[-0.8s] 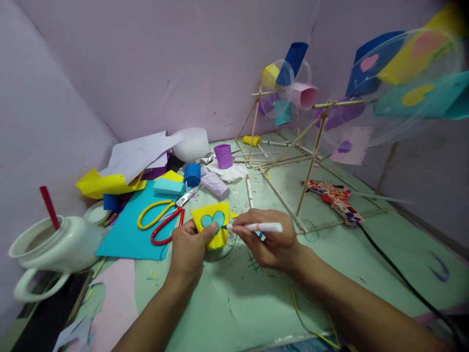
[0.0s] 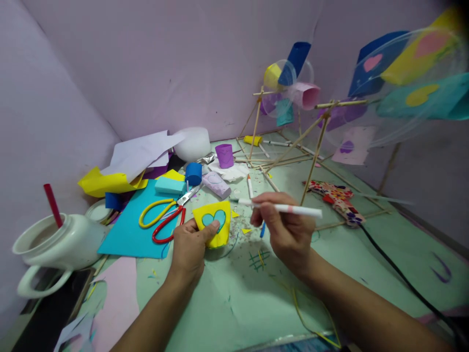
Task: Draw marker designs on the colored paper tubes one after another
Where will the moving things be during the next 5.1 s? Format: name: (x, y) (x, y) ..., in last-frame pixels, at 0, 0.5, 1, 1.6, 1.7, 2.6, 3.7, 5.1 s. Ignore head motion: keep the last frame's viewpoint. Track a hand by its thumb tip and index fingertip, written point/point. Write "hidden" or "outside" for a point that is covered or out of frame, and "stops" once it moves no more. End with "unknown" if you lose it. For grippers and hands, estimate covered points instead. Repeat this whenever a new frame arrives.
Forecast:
yellow paper tube: (214, 224) (224, 230) (221, 241) (220, 239) (220, 239) stops
white marker with green tip: (278, 207) (249, 211) (243, 219) (268, 202) (263, 209) (265, 208) (270, 209) (240, 245)
teal paper heart cutout: (214, 220) (224, 227) (222, 243) (222, 238) (221, 238) (220, 236) (218, 237) (214, 239)
left hand: (226, 221)/(217, 215) (234, 228)/(227, 224) (228, 233)/(226, 231) (227, 229)/(222, 227) (226, 228)/(221, 226) (225, 227)/(219, 224) (224, 227)/(219, 223) (220, 230)/(219, 228)
right hand: (260, 205)/(253, 202) (230, 227)/(236, 206) (222, 240)/(229, 218) (258, 200)/(250, 208) (248, 212)/(244, 220) (252, 209)/(246, 216) (255, 210)/(249, 215) (226, 251)/(220, 254)

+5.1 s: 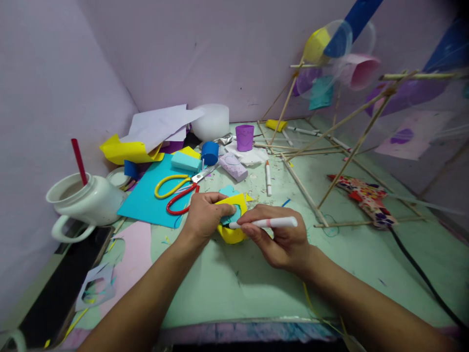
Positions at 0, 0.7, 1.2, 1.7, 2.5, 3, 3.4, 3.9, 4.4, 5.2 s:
yellow paper tube: (232, 218) (232, 220) (232, 221) (234, 222) (251, 190) (249, 190) (251, 190) (251, 189) (254, 194) (250, 197)
white marker with green tip: (262, 223) (266, 218) (278, 211) (258, 199) (303, 176) (322, 185) (312, 188) (309, 191) (317, 172) (286, 192)
teal paper heart cutout: (232, 215) (232, 218) (232, 218) (234, 219) (255, 229) stops
left hand: (236, 208)/(235, 206) (237, 210)/(236, 206) (239, 210)/(237, 206) (241, 211)/(238, 207) (243, 190)/(251, 190) (241, 189)/(248, 186) (244, 191)/(250, 187) (244, 191)/(249, 187) (245, 195)/(255, 196) (238, 196)/(246, 188)
right hand: (245, 227)/(239, 229) (250, 223)/(244, 229) (261, 214)/(256, 224) (243, 206)/(244, 194) (290, 168)/(289, 163) (306, 184)/(290, 191) (293, 187)/(282, 193) (290, 191)/(279, 195) (296, 166)/(295, 161) (269, 200)/(268, 188)

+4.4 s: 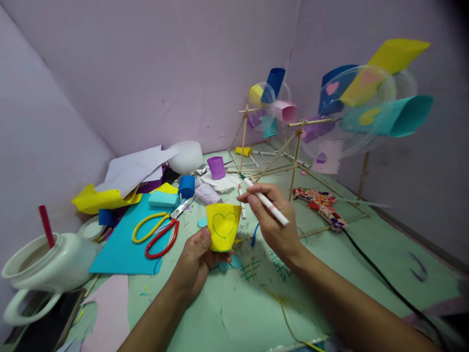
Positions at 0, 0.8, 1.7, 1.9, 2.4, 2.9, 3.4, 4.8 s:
yellow paper tube: (223, 226) (218, 230) (215, 228) (216, 234) (222, 240) (176, 216) (184, 220) (219, 239)
white marker with green tip: (265, 200) (245, 221) (250, 224) (253, 223) (247, 224) (231, 248) (238, 240) (242, 220)
teal paper heart cutout: (230, 263) (230, 263) (230, 263) (230, 263) (230, 263) (230, 263) (226, 248) (223, 240)
left hand: (214, 229)/(226, 227) (209, 231)/(217, 220) (214, 244)/(204, 224) (210, 240)/(215, 220) (230, 252)/(228, 228) (188, 218)/(180, 214) (195, 222)/(188, 214) (230, 252)/(226, 229)
right hand: (249, 197)/(248, 193) (233, 231)/(229, 221) (234, 224)/(240, 223) (236, 225)/(241, 226) (230, 230)/(235, 228) (236, 266)/(221, 254) (241, 254)/(231, 247) (228, 236)/(232, 226)

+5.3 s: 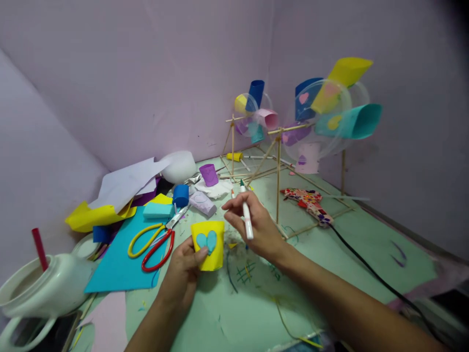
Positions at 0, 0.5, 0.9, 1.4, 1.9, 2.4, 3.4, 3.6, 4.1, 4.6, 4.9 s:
yellow paper tube: (209, 244) (212, 239) (206, 241) (209, 242) (208, 247) (246, 251) (210, 248) (210, 246) (213, 248) (218, 253) (217, 255)
white marker with green tip: (246, 210) (238, 223) (237, 227) (237, 227) (236, 227) (214, 223) (237, 227) (242, 220) (247, 222) (242, 227) (237, 231)
teal paper heart cutout: (207, 242) (213, 238) (209, 239) (211, 240) (208, 244) (209, 244) (210, 245) (210, 243) (214, 245) stops
left hand: (212, 245)/(211, 233) (221, 242)/(211, 227) (215, 238)/(210, 231) (220, 241)/(213, 234) (219, 243)/(214, 237) (211, 312)/(197, 249) (218, 244)/(217, 246) (219, 243)/(216, 241) (223, 243)/(220, 242) (229, 251)/(226, 251) (231, 250)/(226, 254)
right hand: (226, 214)/(233, 209) (215, 240)/(228, 222) (216, 238)/(227, 226) (217, 240)/(227, 227) (215, 243)/(228, 229) (225, 229)/(234, 228) (216, 242)/(226, 228) (221, 222)/(227, 219) (224, 229)/(217, 224) (223, 237)/(219, 244) (219, 243)/(217, 250)

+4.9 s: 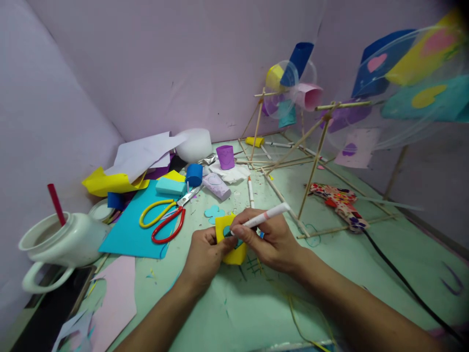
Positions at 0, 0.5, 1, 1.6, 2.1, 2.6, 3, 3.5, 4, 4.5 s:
yellow paper tube: (230, 241) (230, 241) (230, 240) (230, 238) (228, 236) (225, 233) (224, 233) (224, 233) (224, 231) (221, 229)
white marker with green tip: (258, 219) (254, 222) (256, 218) (258, 213) (258, 210) (258, 210) (258, 210) (259, 207) (263, 204) (264, 202)
teal paper heart cutout: (229, 234) (228, 234) (230, 234) (231, 233) (230, 232) (226, 229) (226, 230) (227, 228) (226, 227) (223, 225)
left hand: (247, 238)/(239, 241) (247, 234)/(240, 246) (244, 234)/(240, 243) (245, 232)/(239, 242) (243, 233)/(237, 238) (236, 229)/(231, 234) (238, 230)/(230, 234) (237, 230)/(231, 233) (235, 228)/(230, 229) (231, 226)/(227, 227)
right hand: (235, 229)/(232, 236) (233, 233)/(229, 238) (234, 226)/(229, 232) (236, 220)/(230, 222) (237, 217)/(233, 220) (237, 217)/(234, 219) (237, 216)/(233, 220) (239, 214)/(235, 218) (241, 209)/(238, 214) (243, 208)/(240, 212)

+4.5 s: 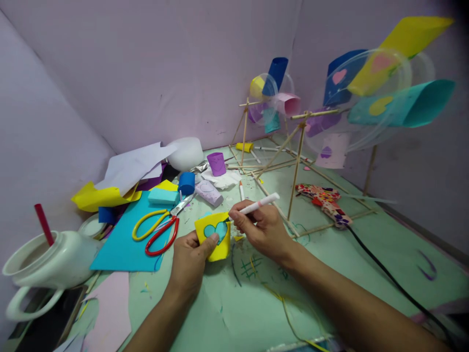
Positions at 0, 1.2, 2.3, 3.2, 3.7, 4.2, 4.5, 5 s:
white marker with green tip: (252, 207) (252, 208) (249, 212) (243, 219) (240, 223) (264, 208) (245, 219) (244, 225)
teal paper heart cutout: (215, 232) (216, 231) (211, 229) (211, 229) (211, 230) (212, 230) (216, 233) (219, 241)
right hand: (232, 214)/(230, 218) (231, 214)/(228, 219) (230, 218)/(229, 223) (224, 227)/(223, 233) (221, 232)/(218, 238) (243, 200)/(240, 194) (222, 231)/(226, 211) (227, 238)/(226, 217)

